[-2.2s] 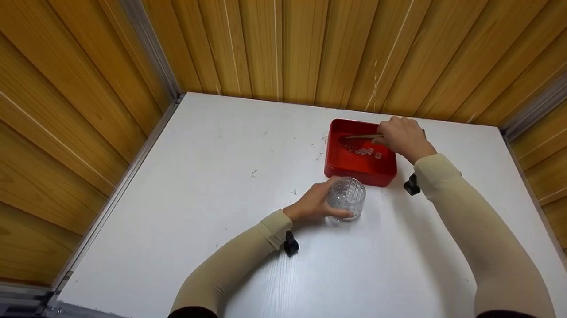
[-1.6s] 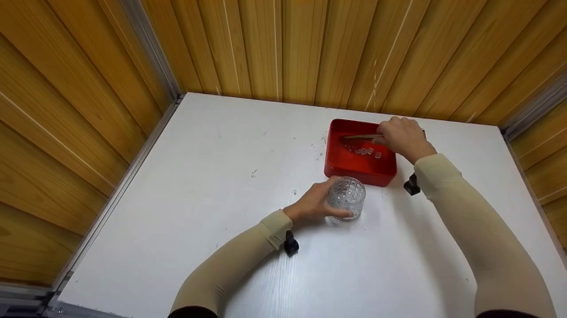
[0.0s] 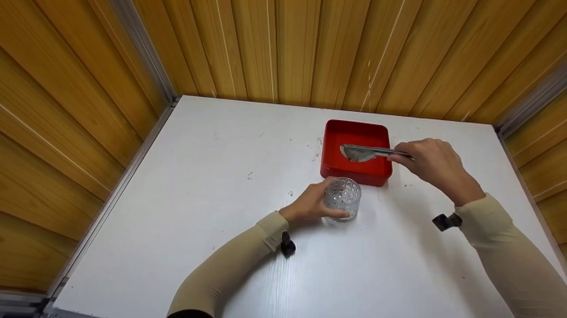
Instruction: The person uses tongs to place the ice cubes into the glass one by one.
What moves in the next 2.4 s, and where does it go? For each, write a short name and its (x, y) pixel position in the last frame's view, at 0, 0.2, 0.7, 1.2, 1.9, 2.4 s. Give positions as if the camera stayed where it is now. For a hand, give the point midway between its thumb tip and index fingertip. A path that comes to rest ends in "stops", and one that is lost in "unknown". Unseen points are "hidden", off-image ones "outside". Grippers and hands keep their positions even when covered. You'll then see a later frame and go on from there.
metal tongs: (383, 153) (383, 161) (383, 180) (383, 185) (387, 173) (387, 152)
clear ice cube: (345, 152) (343, 160) (340, 177) (340, 183) hidden hidden
right hand: (398, 164) (398, 174) (397, 191) (396, 196) (399, 184) (401, 161)

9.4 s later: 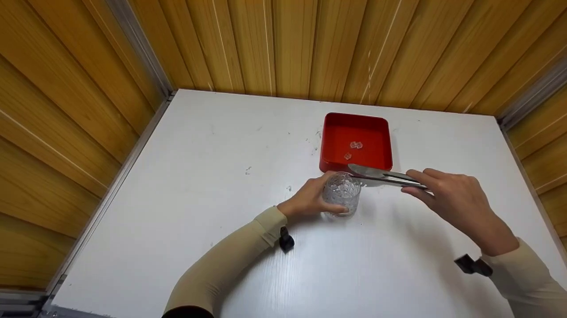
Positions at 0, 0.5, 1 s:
metal tongs: (395, 179) (395, 170) (394, 147)
right hand: (410, 189) (407, 180) (407, 158)

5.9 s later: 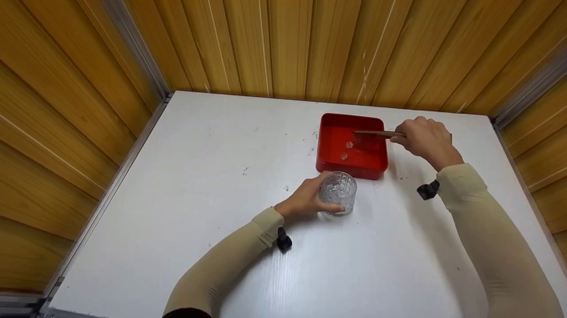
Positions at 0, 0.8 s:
metal tongs: (393, 134) (392, 146)
right hand: (399, 145) (403, 157)

